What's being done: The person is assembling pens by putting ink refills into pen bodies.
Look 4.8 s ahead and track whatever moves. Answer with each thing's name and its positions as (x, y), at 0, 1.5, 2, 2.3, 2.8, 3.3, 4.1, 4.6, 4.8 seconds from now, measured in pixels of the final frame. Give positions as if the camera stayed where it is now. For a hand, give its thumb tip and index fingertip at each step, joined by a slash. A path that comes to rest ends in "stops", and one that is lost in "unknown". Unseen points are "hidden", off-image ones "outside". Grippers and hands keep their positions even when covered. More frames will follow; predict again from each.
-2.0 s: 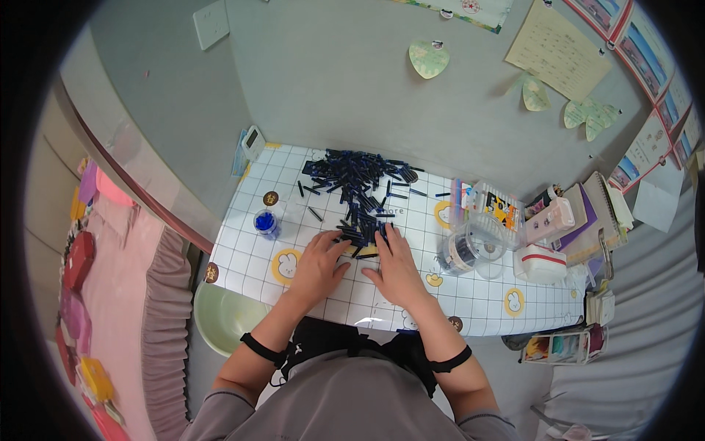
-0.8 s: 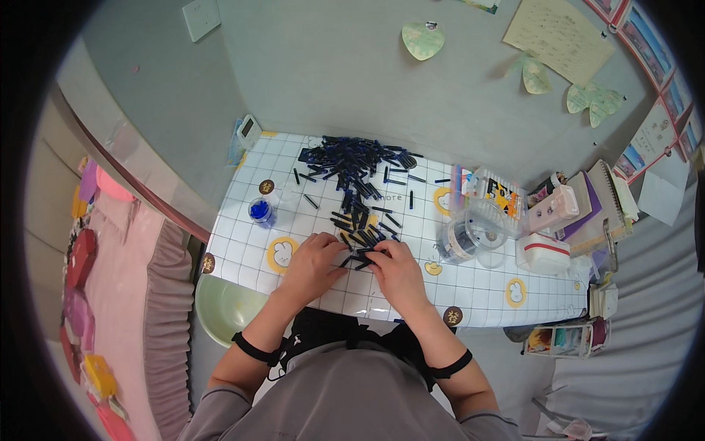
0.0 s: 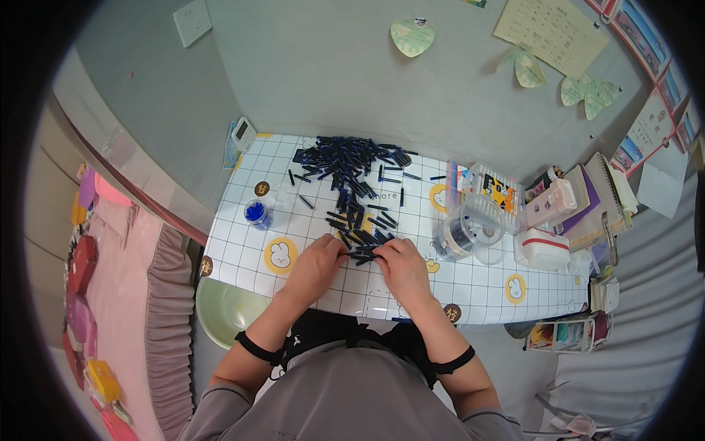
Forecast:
bunch of dark blue ink cartridges: (362, 256) (366, 263) (365, 263) (365, 264) (367, 264) (371, 262) stops
left hand: (345, 256)/(341, 250) (355, 261)/(355, 255) (357, 267)/(360, 263) (358, 270)/(361, 264) (364, 269)/(367, 258) stops

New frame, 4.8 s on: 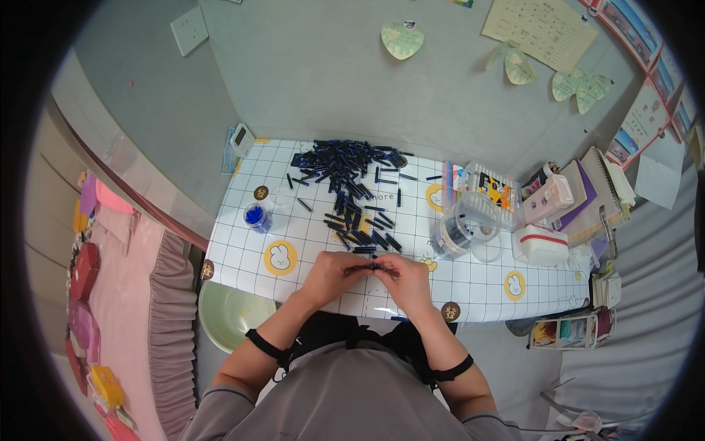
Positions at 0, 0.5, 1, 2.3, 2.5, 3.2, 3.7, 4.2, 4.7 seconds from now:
bunch of dark blue ink cartridges: (372, 266) (412, 261) (481, 230) hidden hidden hidden hidden hidden hidden
left hand: (366, 270)/(367, 261) (405, 263)/(404, 254) (471, 226)/(477, 216) (397, 199)/(402, 184) (366, 208)/(371, 194) (341, 256)/(347, 240) (340, 255)/(345, 241) (341, 254)/(346, 242) (333, 251)/(340, 241)
right hand: (375, 269)/(377, 256) (409, 264)/(416, 253) (490, 235)/(497, 226) (469, 225)/(477, 208) (418, 241)/(424, 222) (380, 255)/(375, 236) (374, 252)/(370, 240) (361, 257)/(362, 247) (361, 257)/(360, 249)

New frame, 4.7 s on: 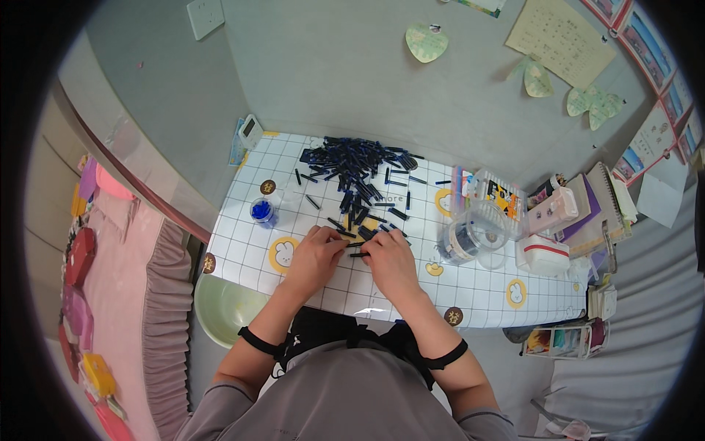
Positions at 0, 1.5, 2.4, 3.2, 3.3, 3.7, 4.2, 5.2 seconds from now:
bunch of dark blue ink cartridges: (356, 249) (354, 246) (351, 255) (376, 267) (377, 268) (377, 273) (375, 275) (493, 236)
left hand: (339, 250)/(346, 241) (344, 250)/(344, 244) (336, 251)/(338, 243) (372, 268)/(374, 258) (373, 270)/(374, 260) (372, 275)/(374, 266) (372, 279)/(374, 267) (478, 233)/(488, 221)
right hand: (366, 257)/(365, 249) (424, 283)/(420, 273) (368, 260)/(363, 255) (380, 271)/(385, 261) (380, 273)/(385, 261) (380, 279)/(382, 265) (379, 280)/(381, 268) (491, 241)/(501, 233)

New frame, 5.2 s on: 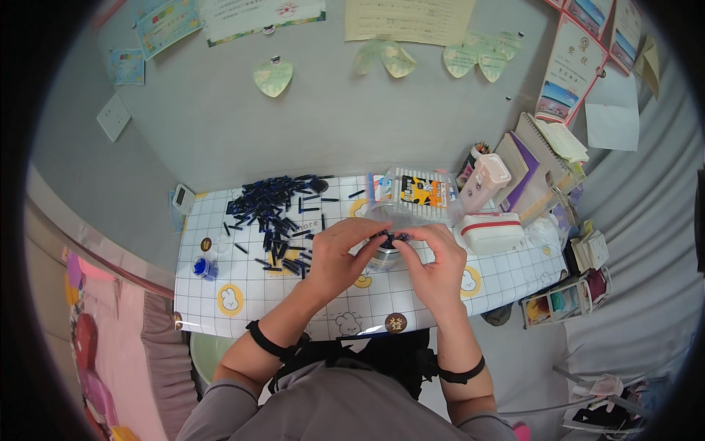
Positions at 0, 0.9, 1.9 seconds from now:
left hand: (381, 237)/(386, 222) (310, 233)/(313, 216) (282, 282)/(284, 266)
right hand: (398, 241)/(404, 231) (364, 239)/(371, 216) (308, 285)/(303, 258)

